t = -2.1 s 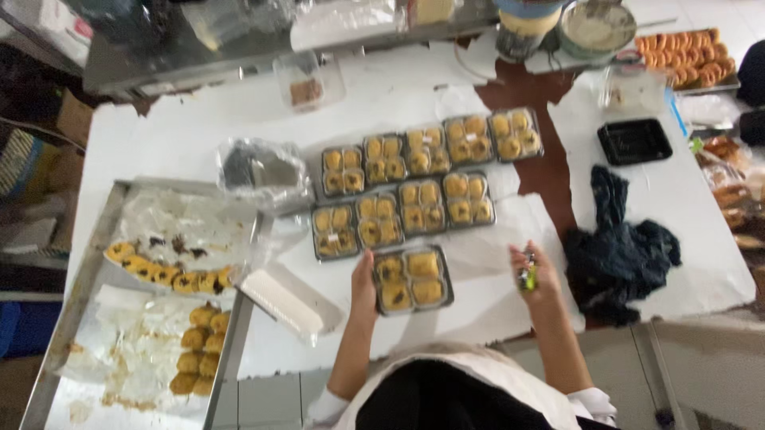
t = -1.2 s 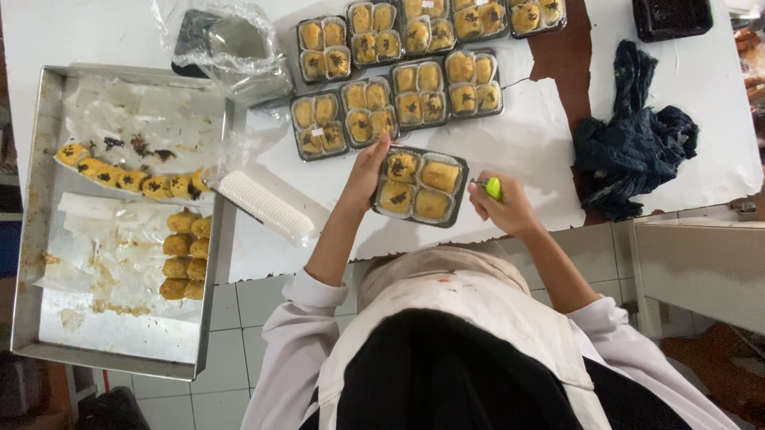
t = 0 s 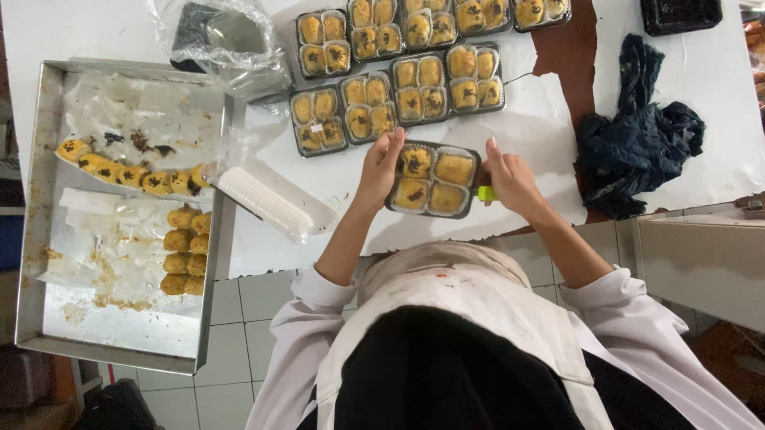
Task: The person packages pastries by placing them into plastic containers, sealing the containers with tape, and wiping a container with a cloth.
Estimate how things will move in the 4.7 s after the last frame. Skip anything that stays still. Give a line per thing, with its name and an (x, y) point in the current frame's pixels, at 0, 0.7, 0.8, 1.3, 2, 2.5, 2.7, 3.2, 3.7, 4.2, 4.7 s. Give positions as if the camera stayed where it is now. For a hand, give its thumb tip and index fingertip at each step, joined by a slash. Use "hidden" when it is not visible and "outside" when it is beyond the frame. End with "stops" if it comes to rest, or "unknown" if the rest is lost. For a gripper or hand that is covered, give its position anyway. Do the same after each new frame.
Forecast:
plastic container of four pastries: (433, 179) (439, 183) (440, 182) (405, 191) (392, 179) stops
lime green stapler: (485, 191) (480, 186) (480, 186) (490, 189) (453, 157) (439, 164) (427, 158) (377, 223) (400, 402) outside outside
left hand: (399, 133)/(394, 157) (400, 143)/(406, 158) (400, 143)/(405, 159) (372, 157)/(370, 179) (438, 160)/(452, 165) (389, 126)/(419, 134) (385, 101)/(419, 121) (362, 151)/(385, 198) (410, 344)/(427, 394) (410, 417)/outside outside
right hand: (494, 143)/(483, 176) (489, 142)/(492, 177) (485, 141)/(492, 176) (487, 152)/(476, 172) (442, 151)/(445, 154) (461, 184)/(476, 183) (442, 199)/(465, 197) (398, 302)/(403, 304) outside outside outside

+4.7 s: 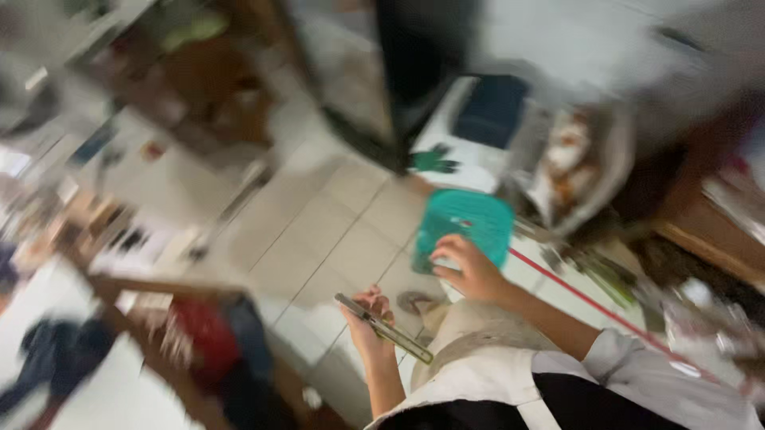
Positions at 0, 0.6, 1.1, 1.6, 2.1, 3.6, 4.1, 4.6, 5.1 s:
lime green stapler: (382, 327) (440, 330) (455, 314) (457, 347) (479, 406) hidden hidden hidden outside
small green staple box: hidden hidden hidden hidden (498, 291) (92, 396) outside outside outside
left hand: (343, 299)/(367, 301) (399, 299)/(425, 304) (413, 278)/(444, 284) (410, 313)/(448, 315) (428, 375)/(477, 366) outside/(77, 406) outside outside outside
right hand: (437, 272)/(434, 259) (688, 139)/(703, 125) (613, 148)/(621, 138) (551, 191)/(556, 182) (502, 326)/(499, 317) (38, 406)/(26, 414) outside outside outside

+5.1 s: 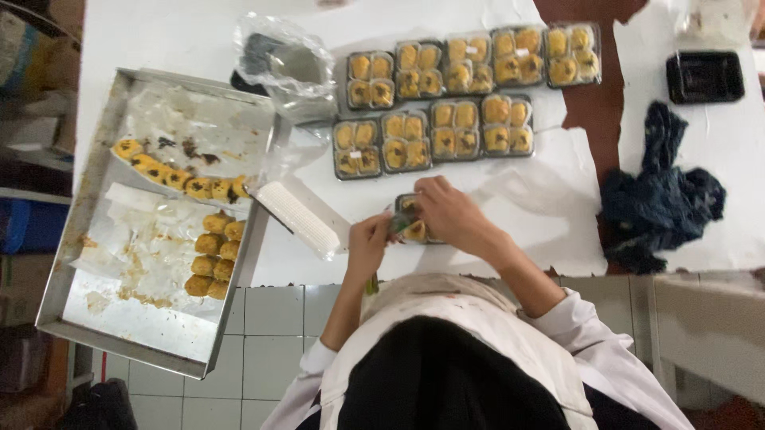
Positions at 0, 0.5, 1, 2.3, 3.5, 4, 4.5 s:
lime green stapler: (372, 282) (352, 238) (380, 216) (393, 241) (360, 280) (260, 295) (323, 250)
small green staple box: (403, 220) (337, 210) stops
strip of staples: hidden (384, 192) (397, 201) (387, 215) hidden hidden hidden
left hand: (387, 213)/(395, 232) (333, 223)/(351, 245) (350, 186)/(376, 202) (365, 196)/(398, 221) (327, 238)/(355, 253) (263, 283)/(276, 278) (309, 256)/(325, 264)
right hand: (424, 215)/(423, 206) (393, 190)/(390, 188) (405, 199)/(399, 199) (397, 229)/(392, 221) (340, 256)/(342, 240) (288, 321)/(258, 301) (300, 255)/(295, 251)

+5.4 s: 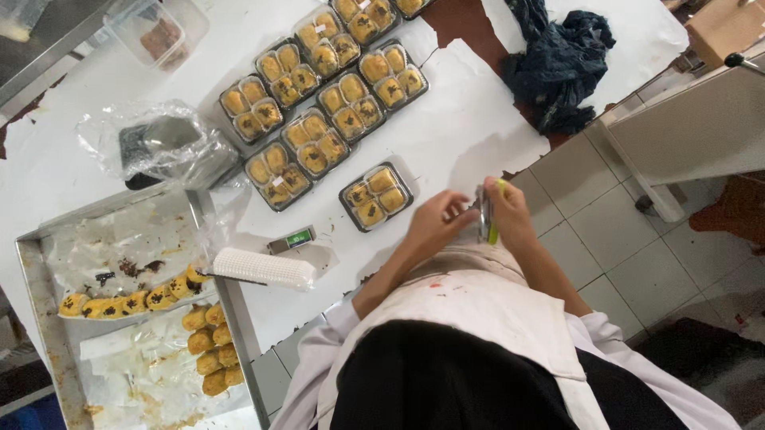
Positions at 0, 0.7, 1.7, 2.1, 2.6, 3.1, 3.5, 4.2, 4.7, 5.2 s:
plastic container of four pastries: (375, 197) (375, 197) (379, 215) (381, 216) (384, 213) (380, 197) (352, 183) (343, 187) (353, 188) (364, 198)
lime green stapler: (489, 213) (470, 200) (409, 194) (417, 192) (421, 195) (430, 166) (428, 193) (401, 191) (401, 201) (426, 232)
left hand: (471, 211)/(464, 203) (365, 200)/(365, 201) (371, 214)/(345, 209) (376, 212)/(345, 207) (382, 209)/(350, 203) (347, 204)/(350, 200) (358, 204)/(349, 193) (368, 203)/(342, 191) (381, 204)/(350, 190) (390, 213)/(364, 199)
right hand: (489, 177)/(482, 192) (452, 186)/(460, 202) (398, 182)/(410, 187) (402, 171)/(413, 182) (410, 179)/(416, 179) (413, 131)/(414, 162) (402, 172)/(419, 190) (381, 188)/(399, 190) (399, 188)/(408, 183) (428, 205)/(418, 214)

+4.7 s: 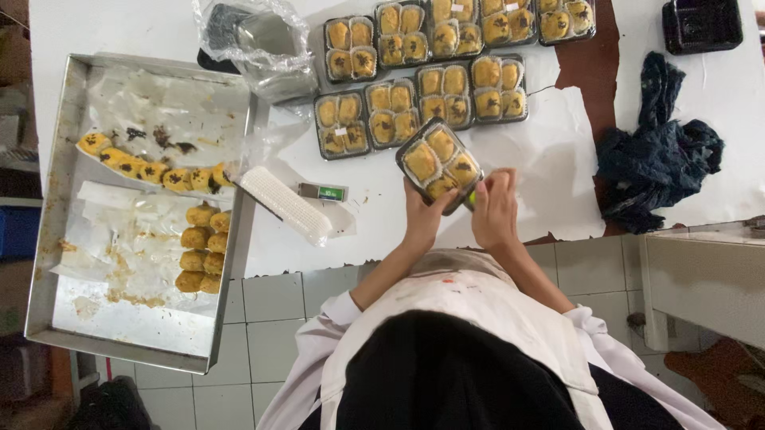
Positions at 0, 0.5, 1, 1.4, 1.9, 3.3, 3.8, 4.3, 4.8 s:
plastic container of four pastries: (439, 165) (447, 179) (450, 181) (457, 179) (502, 162) (615, 115) stops
plastic container of four pastries: (498, 87) (498, 87) (498, 87) (498, 87) (498, 87) (533, 89) (537, 151) (515, 211) (515, 209)
lime green stapler: (473, 197) (479, 236) (483, 222) (485, 223) (511, 236) (583, 88) (594, 151) (572, 190) (580, 184)
left hand: (452, 191)/(427, 166) (456, 204)/(435, 180) (461, 207)/(439, 185) (469, 210)/(446, 184) (500, 184)/(479, 162) (502, 120)/(502, 122) (507, 133)/(506, 148) (484, 194)/(490, 205) (491, 188)/(491, 199)
right hand: (481, 184)/(487, 183) (494, 213)/(477, 216) (504, 192)/(494, 199) (514, 178)/(473, 201) (531, 198)/(506, 218) (546, 85)/(558, 91) (572, 138)/(569, 144) (554, 180)/(543, 184) (561, 192)/(561, 166)

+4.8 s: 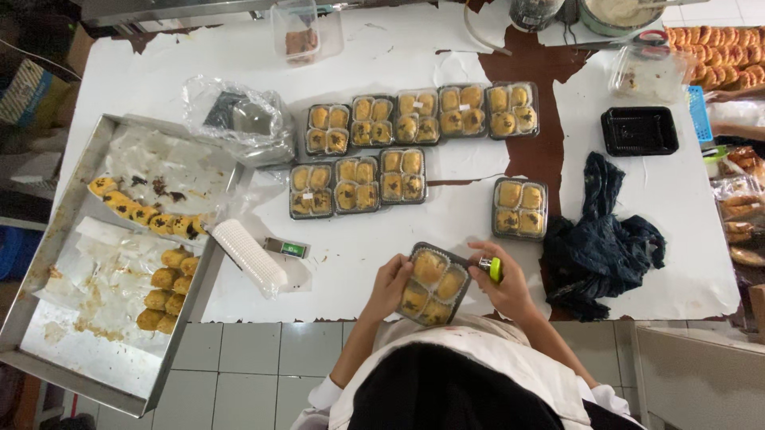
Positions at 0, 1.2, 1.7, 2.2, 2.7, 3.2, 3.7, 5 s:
plastic container of four pastries: (433, 285) (449, 293) (431, 290) (415, 203) (407, 188) (415, 189) (424, 197) (410, 187)
lime green stapler: (489, 268) (453, 241) (481, 261) (468, 229) (462, 224) (470, 224) (479, 214) (446, 240)
left hand: (410, 264)/(413, 274) (435, 264)/(438, 274) (406, 263)/(420, 274) (380, 198)/(398, 204) (369, 191)/(388, 192) (379, 195)/(393, 195) (393, 201)/(411, 197) (376, 202)/(395, 190)
right hand: (472, 273)/(473, 250) (442, 255)/(428, 241) (458, 274)/(445, 246) (447, 225)/(459, 187) (443, 217)/(456, 185) (457, 213)/(457, 209) (462, 217)/(461, 216) (422, 240)/(426, 229)

